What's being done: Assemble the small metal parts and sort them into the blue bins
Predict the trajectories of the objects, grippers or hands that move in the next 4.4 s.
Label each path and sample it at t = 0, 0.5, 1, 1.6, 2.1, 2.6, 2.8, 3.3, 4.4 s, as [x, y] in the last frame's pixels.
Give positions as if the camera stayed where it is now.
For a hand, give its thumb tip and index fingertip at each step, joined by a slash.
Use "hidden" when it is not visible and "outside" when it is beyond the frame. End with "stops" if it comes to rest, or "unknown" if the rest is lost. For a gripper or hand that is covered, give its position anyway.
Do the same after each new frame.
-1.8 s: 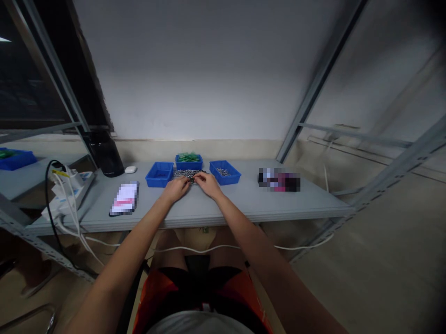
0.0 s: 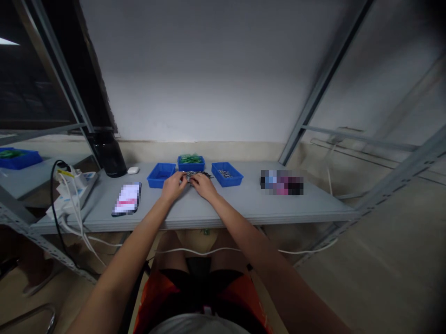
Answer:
left hand: [184, 178]/[187, 175] [188, 182]/[190, 181] [189, 181]/[190, 180] [190, 180]/[192, 179] [190, 183]/[190, 183] stops

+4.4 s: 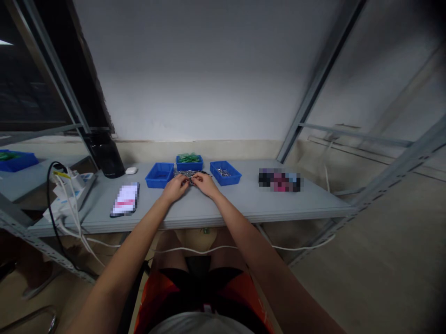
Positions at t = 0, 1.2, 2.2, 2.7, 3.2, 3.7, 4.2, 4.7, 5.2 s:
small metal part: hidden hidden [189, 182] [190, 182] [189, 182] [180, 174] [167, 172] hidden hidden
left hand: [188, 182]/[190, 182] [188, 179]/[189, 179] [189, 183]/[189, 182] [189, 183]/[190, 182] [189, 185]/[191, 184] [181, 176]/[181, 175] [172, 172]/[172, 170] [188, 184]/[189, 184] [190, 181]/[191, 181]

